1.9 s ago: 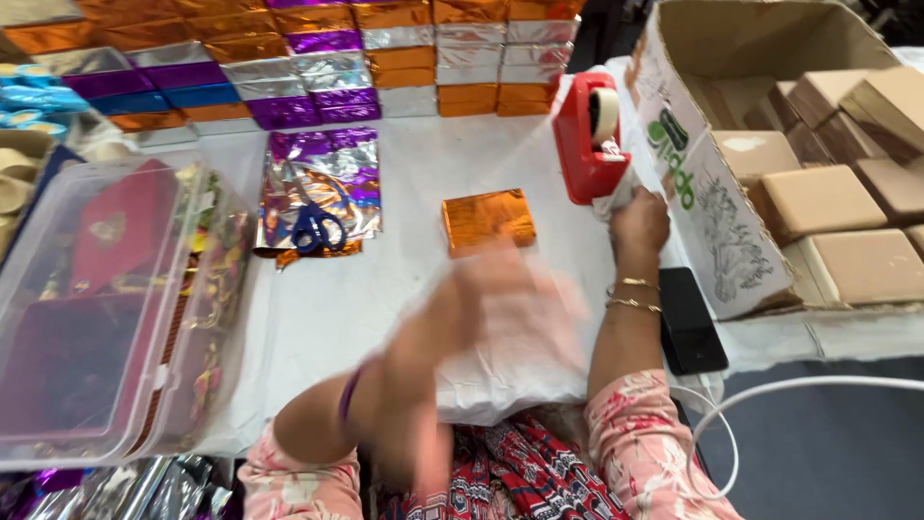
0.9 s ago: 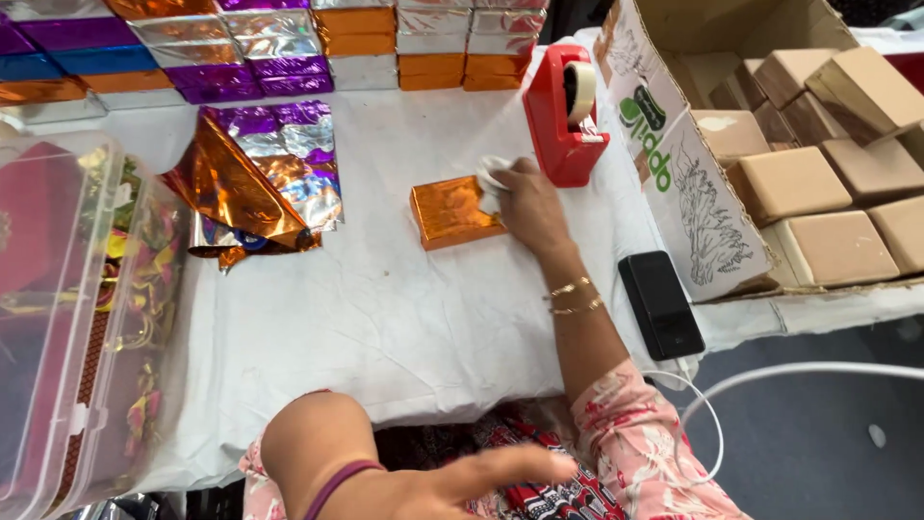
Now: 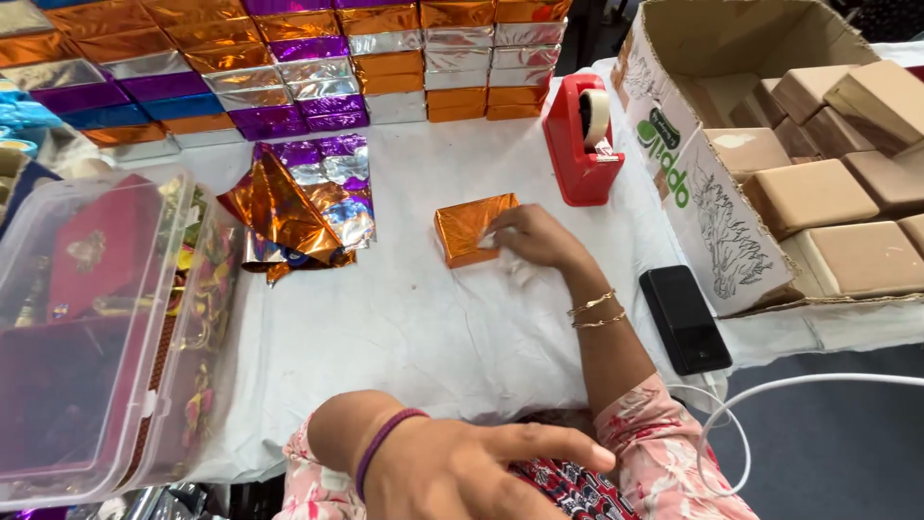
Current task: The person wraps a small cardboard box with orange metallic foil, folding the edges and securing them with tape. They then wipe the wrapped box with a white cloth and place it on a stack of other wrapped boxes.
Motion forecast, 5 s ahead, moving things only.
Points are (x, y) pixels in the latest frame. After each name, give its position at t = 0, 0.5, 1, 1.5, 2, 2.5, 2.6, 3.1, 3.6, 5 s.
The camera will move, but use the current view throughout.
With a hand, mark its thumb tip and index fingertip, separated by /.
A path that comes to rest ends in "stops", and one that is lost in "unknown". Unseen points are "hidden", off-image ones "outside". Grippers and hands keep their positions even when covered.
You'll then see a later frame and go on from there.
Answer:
orange foil-wrapped box: (478, 230) (479, 236) (483, 236) (483, 205) (467, 215) (468, 217) (467, 216) (469, 212) (467, 193) (466, 214)
white cloth: (494, 238) (490, 246) (518, 213) (546, 180) (488, 190) (495, 192) (486, 195) (471, 227) (514, 185) (489, 202)
left hand: outside outside (502, 263)/(470, 145) (480, 249)/(455, 170) (461, 255)/(436, 168) (459, 257)/(425, 172) (459, 257)/(424, 171) (458, 259)/(435, 185) (461, 236)/(432, 167) (469, 234)/(468, 203)
right hand: (493, 230)/(482, 220) (488, 249)/(471, 235) (481, 263)/(470, 250) (553, 158)/(541, 152) (479, 211)/(478, 187) (480, 213)/(482, 186) (469, 219)/(471, 190) (490, 203)/(478, 202) (502, 194)/(505, 168) (492, 197)/(486, 190)

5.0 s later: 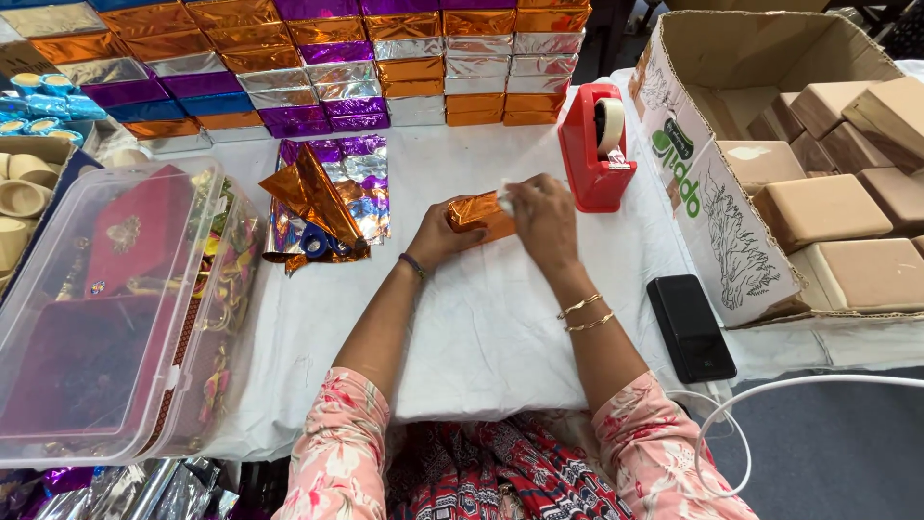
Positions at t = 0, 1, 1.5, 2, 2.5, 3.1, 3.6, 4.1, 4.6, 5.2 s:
orange foil-wrapped box: (484, 215) (451, 180) (480, 224) (483, 187) (490, 200) (446, 180) (472, 226) (495, 195) stops
white cloth: (507, 202) (520, 223) (526, 232) (533, 196) (527, 187) (487, 203) (489, 247) stops
red tape dispenser: (596, 147) (596, 147) (596, 147) (596, 147) (596, 147) (596, 147) (596, 147) (596, 147) (603, 156) (623, 196)
left hand: (486, 234)/(486, 205) (413, 178)/(416, 178) (469, 210)/(462, 184) (482, 215)/(465, 191) (492, 217)/(474, 197) (434, 177)/(438, 164) (468, 212)/(463, 191) (468, 207)/(453, 179) (463, 203)/(442, 181) (463, 202)/(439, 178)
right hand: (510, 198)/(504, 192) (447, 252)/(440, 240) (498, 214)/(496, 200) (536, 190)/(534, 169) (519, 188)/(508, 169) (490, 200)/(484, 168) (492, 210)/(487, 192) (556, 177)/(579, 167) (589, 181)/(636, 168) (608, 230)/(687, 188)

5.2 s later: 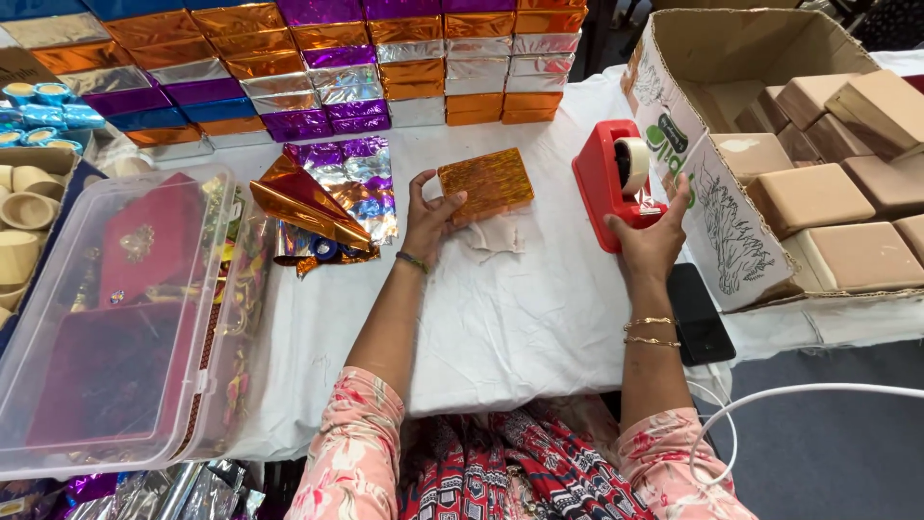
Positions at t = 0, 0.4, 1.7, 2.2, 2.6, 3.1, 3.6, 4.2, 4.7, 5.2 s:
orange foil-wrapped box: (485, 185) (487, 192) (603, 60) (576, 83) (565, 88) (585, 83) stops
white cloth: (495, 234) (495, 234) (495, 234) (495, 234) (495, 234) (495, 234) (479, 243) (466, 343) (384, 328) (400, 248)
small tan cardboard box: (811, 198) (811, 198) (811, 198) (811, 198) (811, 198) (811, 198) (780, 176) (811, 122) (500, 256) (494, 248)
left hand: (460, 195)/(435, 172) (469, 202)/(438, 170) (476, 205)/(464, 174) (472, 207)/(463, 181) (474, 210)/(466, 185) (470, 214)/(465, 196) (486, 243)/(474, 238) (476, 347)/(462, 342) (391, 333)/(380, 331) (396, 231)/(377, 238)
right hand: (605, 217)/(681, 173) (502, 245)/(487, 150) (611, 97)/(595, 49) (595, 108)/(577, 68) (581, 119)/(563, 68) (630, 61)/(627, 23) (720, 168)/(727, 157) (775, 156)/(787, 64) (505, 275)/(438, 222) (497, 257)/(484, 212)

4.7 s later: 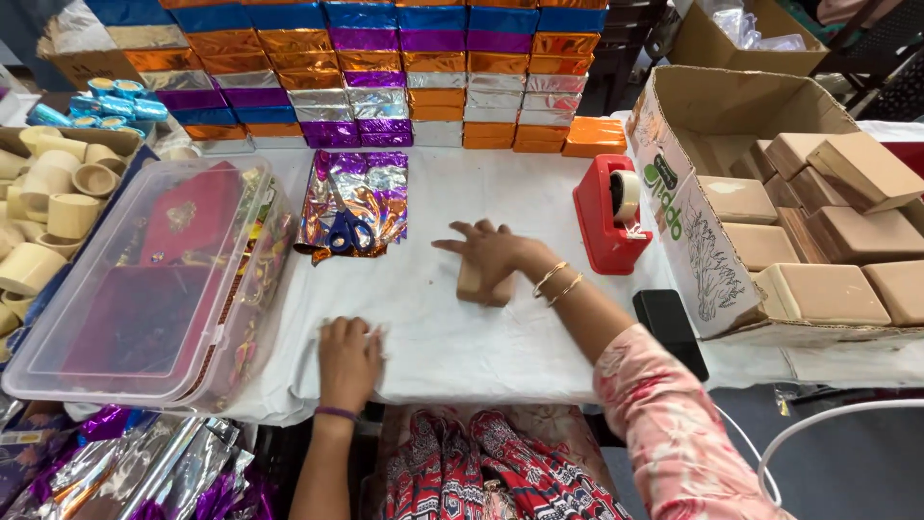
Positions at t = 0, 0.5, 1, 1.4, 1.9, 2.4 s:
white cloth: (375, 334) (400, 260) (459, 185) (469, 188) (454, 182) (462, 174)
small tan cardboard box: (485, 274) (480, 267) (479, 183) (461, 180) (484, 186) (493, 180)
left hand: (381, 338)/(371, 336) (398, 244)/(381, 248) (457, 169)/(451, 177) (477, 206)/(472, 176) (472, 201)/(463, 173) (482, 202)/(478, 174)
right hand: (494, 298)/(438, 243) (488, 281)/(483, 239) (492, 191)/(484, 195) (489, 210)/(484, 195) (505, 191)/(494, 192) (516, 193)/(500, 192)

